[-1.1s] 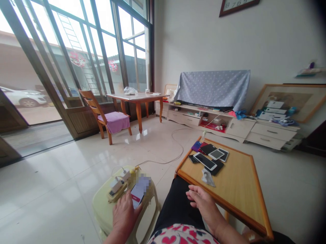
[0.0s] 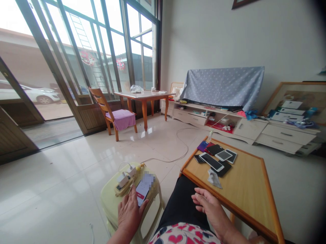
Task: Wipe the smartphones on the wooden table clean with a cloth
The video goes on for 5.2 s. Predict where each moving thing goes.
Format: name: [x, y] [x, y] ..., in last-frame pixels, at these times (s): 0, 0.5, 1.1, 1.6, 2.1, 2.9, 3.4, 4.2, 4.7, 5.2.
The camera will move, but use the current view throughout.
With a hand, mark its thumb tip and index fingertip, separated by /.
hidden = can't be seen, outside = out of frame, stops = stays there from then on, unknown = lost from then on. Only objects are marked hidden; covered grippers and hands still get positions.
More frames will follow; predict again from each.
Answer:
small grey-white cloth: [214, 178] [214, 178] [214, 178] [214, 178] [214, 178] [214, 178] [214, 178] [224, 183] [228, 185] [233, 189]
left hand: [144, 200]/[134, 186] [144, 200]/[134, 187] [143, 198]/[132, 186] [147, 202]/[140, 189] [174, 207]/[172, 200] [209, 195]/[204, 198] [220, 181]/[221, 177] [230, 181]/[229, 177] [232, 178]/[231, 174] [236, 149]/[234, 149]
right hand: [198, 192]/[194, 190] [198, 192]/[195, 189] [199, 192]/[195, 189] [199, 194]/[195, 190] [209, 200]/[203, 196] [217, 208]/[212, 208] [232, 182]/[227, 181] [234, 179]/[230, 175] [235, 178]/[232, 179] [237, 181]/[234, 180]

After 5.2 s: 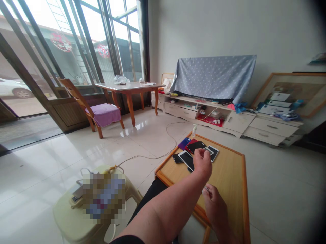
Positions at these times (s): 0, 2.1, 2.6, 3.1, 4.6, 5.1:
small grey-white cloth: [207, 192] hidden hidden hidden [224, 190] [220, 190]
large white smartphone: [187, 160] hidden hidden [188, 166] [208, 184] [204, 182]

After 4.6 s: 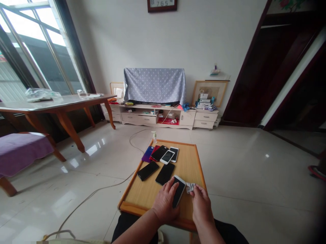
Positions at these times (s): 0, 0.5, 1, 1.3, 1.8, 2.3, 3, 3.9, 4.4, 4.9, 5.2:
small grey-white cloth: [190, 188] [187, 189] [185, 188] [183, 187] [182, 185] [182, 190] [181, 191] [181, 186] stops
small white smartphone: [167, 157] [167, 157] [167, 157] [167, 157] [169, 154] [160, 169] [148, 172] stops
black smartphone: [165, 174] [165, 174] [167, 169] [167, 170] [167, 170] [167, 170] [167, 170] [167, 167] hidden hidden hidden
left hand: [174, 208]/[179, 184] [172, 205]/[175, 184] [170, 179]/[166, 169] [170, 169]/[165, 162] [171, 161]/[165, 156] [161, 177]/[155, 169] [152, 180]/[145, 176] [171, 169]/[167, 163] [179, 159]/[170, 153] stops
right hand: [195, 186]/[194, 185] [192, 186]/[192, 185] [190, 186]/[189, 185] [188, 184]/[187, 185] [186, 182]/[185, 184] [185, 187]/[185, 186] [185, 188]/[185, 187] [185, 183]/[184, 185] unknown

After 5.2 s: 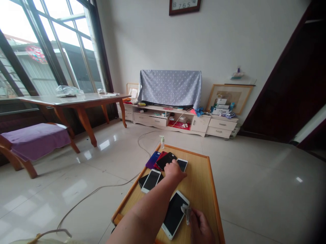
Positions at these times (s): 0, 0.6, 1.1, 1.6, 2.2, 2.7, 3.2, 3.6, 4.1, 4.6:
white smartphone: [181, 167] [159, 177] [151, 181] [149, 179] [149, 179] [149, 179] [149, 179] [153, 175] [151, 178] [151, 178]
black smartphone: hidden [165, 190] [165, 190] [166, 187] [169, 180] [169, 178] [170, 178] [168, 180] stops
left hand: [186, 175]/[176, 165] [158, 192]/[152, 181] [150, 193]/[144, 183] [169, 197]/[164, 186] [172, 188]/[168, 180] [173, 184]/[168, 171] [174, 181]/[168, 170] [158, 182]/[153, 172] [166, 197]/[169, 189] [168, 198]/[171, 195]
right hand: [192, 211]/[191, 211] [191, 218]/[190, 215] [190, 218]/[190, 216] [190, 218]/[189, 215] [191, 215]/[190, 213] stops

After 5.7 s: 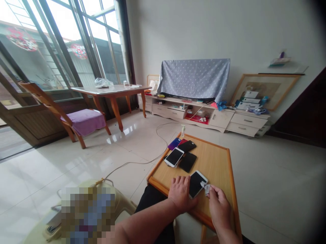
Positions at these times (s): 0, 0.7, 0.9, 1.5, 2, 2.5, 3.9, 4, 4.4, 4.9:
small grey-white cloth: [206, 188] [205, 195] [208, 196] [203, 192] [205, 187] [204, 185] [206, 190] [199, 192] [204, 192] [203, 190]
large white smartphone: [196, 184] [195, 187] [201, 188] [200, 188] [199, 187] [200, 187] [201, 189] [200, 189] [201, 190] [199, 187]
left hand: [200, 201]/[191, 177] [197, 204]/[191, 181] [201, 206]/[195, 182] [201, 207]/[194, 182] [201, 207]/[193, 180] [202, 207]/[194, 182] [199, 204]/[192, 187] [197, 202]/[192, 188] [199, 204]/[193, 189] [200, 203]/[191, 188]
right hand: [211, 187]/[210, 187] [211, 195]/[211, 194] [214, 197]/[213, 195] [207, 194]/[207, 191] [212, 184]/[211, 182] [204, 189]/[203, 182] [203, 195]/[203, 186] [198, 199]/[198, 190] [202, 197]/[202, 188] [201, 197]/[201, 187]

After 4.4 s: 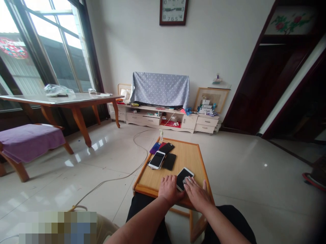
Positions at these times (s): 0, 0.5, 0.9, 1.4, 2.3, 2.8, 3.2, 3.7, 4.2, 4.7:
small grey-white cloth: [186, 180] [186, 180] [187, 171] [185, 171] [185, 162] [180, 164] [182, 160] [180, 160] [176, 166] [177, 169]
large white smartphone: [184, 180] [182, 178] [184, 169] [184, 166] [182, 165] [183, 164] [181, 165] [180, 165] [181, 163] [180, 165]
left hand: [184, 191]/[178, 181] [185, 190]/[176, 180] [187, 181]/[179, 169] [185, 186]/[185, 178] [184, 185]/[182, 177] [184, 184]/[183, 176] [184, 184]/[182, 176] [184, 183]/[183, 176] [183, 185]/[183, 176] [181, 186]/[181, 177]
right hand: [185, 185]/[184, 178] [185, 185]/[183, 178] [187, 176]/[185, 171] [185, 176]/[182, 170] [185, 166]/[183, 162] [181, 168]/[178, 164] [182, 164]/[179, 160] [180, 163]/[178, 159] [178, 167]/[175, 164] [179, 172]/[177, 168]

